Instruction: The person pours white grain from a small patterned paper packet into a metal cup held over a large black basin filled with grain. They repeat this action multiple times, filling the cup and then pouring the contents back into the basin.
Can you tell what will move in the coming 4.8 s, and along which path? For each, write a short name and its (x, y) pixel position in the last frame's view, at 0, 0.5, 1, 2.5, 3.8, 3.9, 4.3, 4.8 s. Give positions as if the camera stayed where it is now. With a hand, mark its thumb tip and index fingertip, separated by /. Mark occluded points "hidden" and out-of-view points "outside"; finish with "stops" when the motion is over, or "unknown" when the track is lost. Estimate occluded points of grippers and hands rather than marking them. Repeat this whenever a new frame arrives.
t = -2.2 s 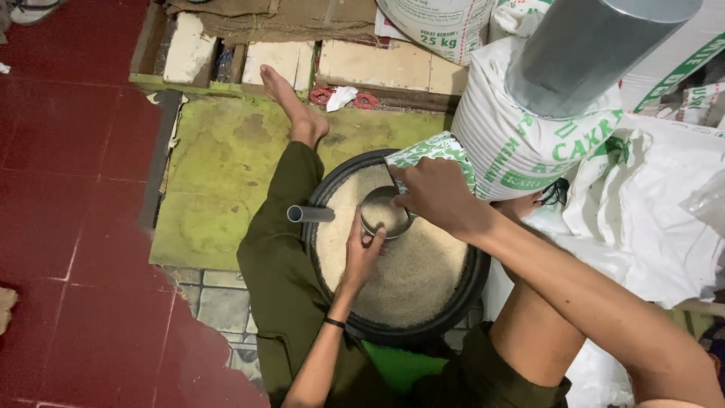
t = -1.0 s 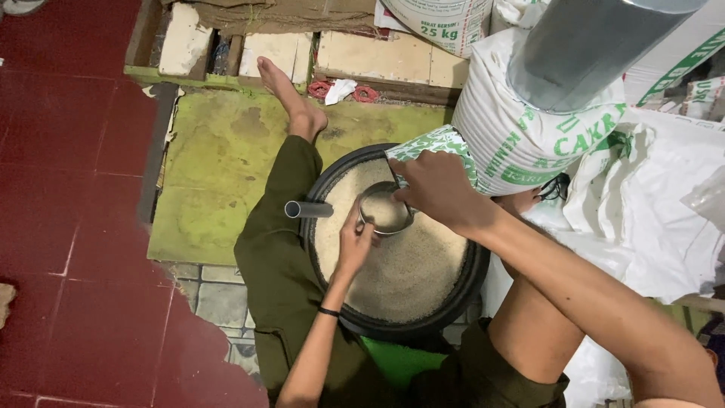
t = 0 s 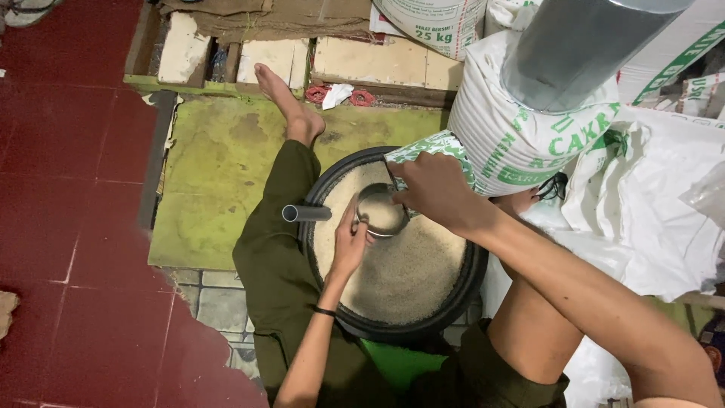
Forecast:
green and white patterned can: (432, 164) (429, 162) (429, 162) (425, 161) (416, 161) (415, 160) (419, 161) (421, 163)
right hand: (394, 203)/(393, 169) (391, 202)/(391, 169) (392, 201)/(389, 166) (390, 206)/(383, 168) (382, 203)/(375, 167) (381, 203)/(374, 168) (388, 204)/(377, 170) (393, 203)/(381, 171)

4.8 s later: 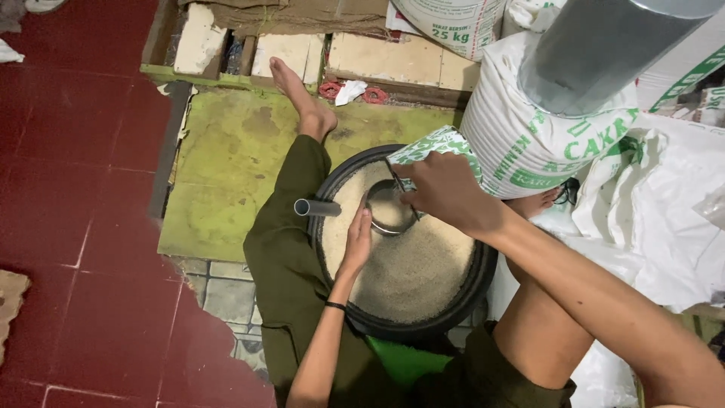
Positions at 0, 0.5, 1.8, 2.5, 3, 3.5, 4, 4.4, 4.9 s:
green and white patterned can: (435, 162) (434, 163) (425, 158) (431, 166) (423, 165) (412, 164) (416, 167) (423, 167) (429, 174)
left hand: (367, 210)/(366, 194) (366, 210)/(365, 193) (366, 211)/(366, 195) (366, 212)/(365, 195) (352, 209)/(363, 196) (352, 208)/(365, 195) (358, 209)/(364, 195) (362, 210)/(364, 195) (343, 215)/(340, 199)
right hand: (404, 202)/(394, 169) (400, 205)/(392, 169) (391, 204)/(383, 167) (398, 209)/(389, 172) (390, 211)/(381, 173) (384, 210)/(372, 174) (384, 213)/(374, 174) (390, 211)/(379, 171) (395, 215)/(386, 181)

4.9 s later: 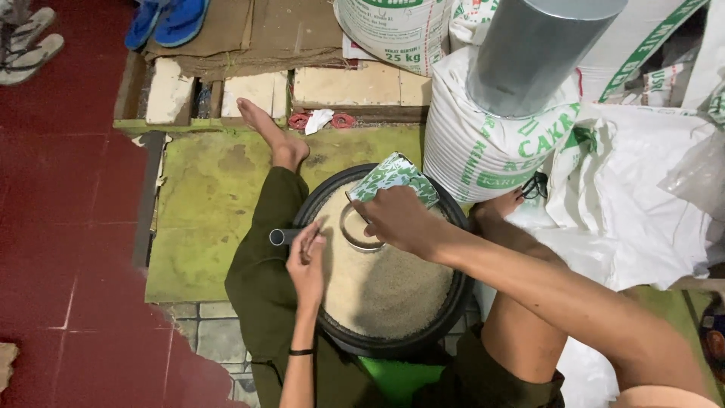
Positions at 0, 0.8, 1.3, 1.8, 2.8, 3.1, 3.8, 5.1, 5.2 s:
green and white patterned can: (394, 189) (397, 179) (402, 175) (402, 176) (406, 180) (405, 182) (406, 182) (379, 191) (379, 188)
left hand: (319, 239)/(315, 224) (351, 238)/(338, 217) (346, 234)/(351, 252) (345, 233)/(354, 254) (347, 236)/(358, 256) (342, 232)/(356, 255) (343, 233)/(358, 256) stops
right hand: (368, 233)/(355, 201) (372, 226)/(359, 189) (375, 222)/(365, 185) (374, 223)/(364, 187) (381, 225)/(368, 193) (381, 227)/(365, 194) (381, 227)/(366, 195) (371, 238)/(348, 212) (368, 238)/(345, 212)

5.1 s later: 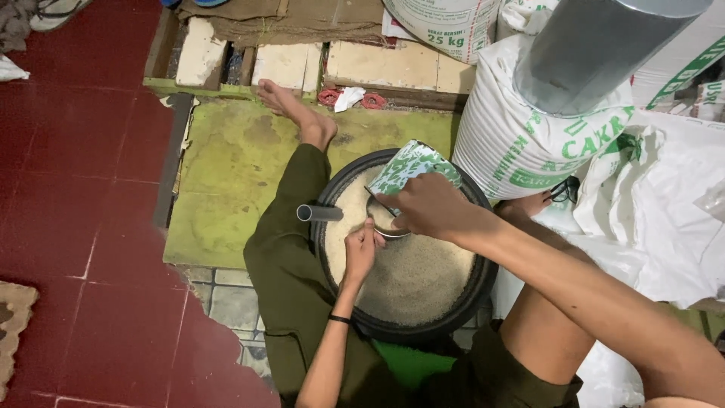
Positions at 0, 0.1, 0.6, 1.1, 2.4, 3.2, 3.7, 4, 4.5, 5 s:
green and white patterned can: (413, 178) (413, 175) (418, 163) (431, 164) (420, 179) (400, 166) (419, 163) (420, 162) (428, 165) (431, 168)
right hand: (399, 225)/(378, 196) (397, 225)/(376, 196) (399, 214)/(381, 181) (411, 212)/(394, 184) (406, 227)/(384, 203) (387, 219)/(364, 190) (403, 214)/(380, 182) (403, 214)/(380, 183) (411, 212)/(391, 184) (413, 221)/(394, 191)

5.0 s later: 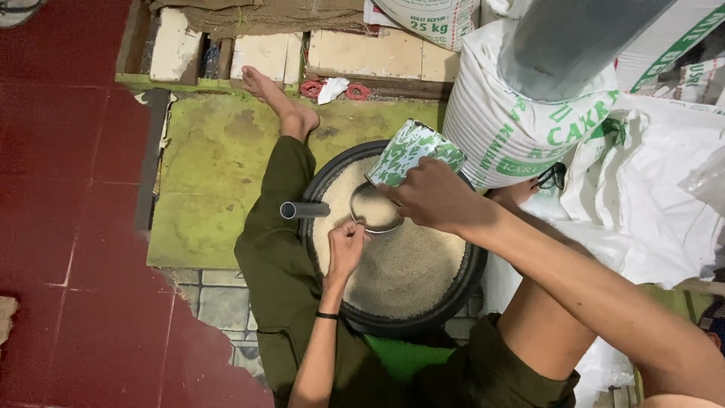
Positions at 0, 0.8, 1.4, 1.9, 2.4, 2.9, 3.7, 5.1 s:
green and white patterned can: (416, 160) (409, 158) (378, 147) (385, 161) (412, 146) (437, 156) (428, 206) (433, 210)
left hand: (362, 223)/(365, 239) (360, 221)/(366, 233) (354, 218)/(356, 232) (354, 214)/(350, 226) (379, 250)/(370, 241) (392, 271)/(383, 250) (398, 278)/(388, 275) (403, 257)/(402, 251)
right hand: (399, 215)/(379, 184) (406, 218)/(383, 190) (374, 204)/(351, 183) (395, 214)/(360, 196) (404, 206)/(388, 179) (429, 195)/(414, 172) (425, 241)/(407, 230) (451, 200)/(458, 185)

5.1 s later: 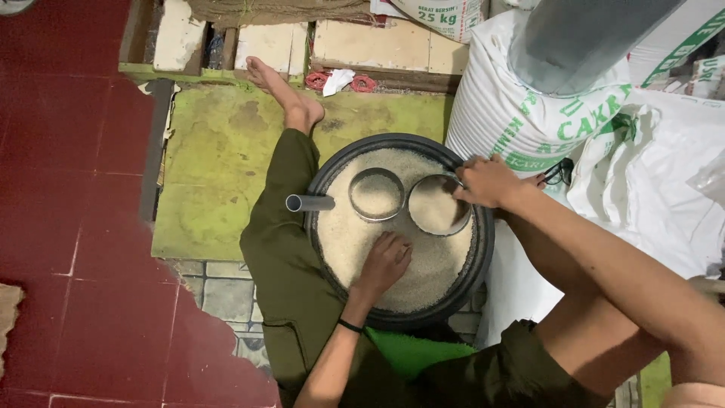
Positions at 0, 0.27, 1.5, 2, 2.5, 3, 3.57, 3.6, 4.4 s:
green and white patterned can: (439, 204) (434, 210) (439, 206) (454, 184) (429, 186) (430, 188) (438, 180) (438, 179) (431, 177)
metal cup: (376, 194) (376, 194) (376, 194) (376, 196) (390, 213) stops
left hand: (408, 251)/(407, 245) (395, 252)/(395, 251) (394, 260)/(396, 257) (362, 206)/(358, 188) (373, 218)/(367, 199) (364, 210)/(365, 196) stops
right hand: (458, 194)/(464, 179) (449, 205)/(454, 188) (457, 196)/(467, 191) (471, 167)/(487, 166) (424, 189)/(434, 166) (408, 206)/(439, 182) (407, 200)/(444, 177) (408, 201)/(444, 177) (400, 197)/(430, 174)

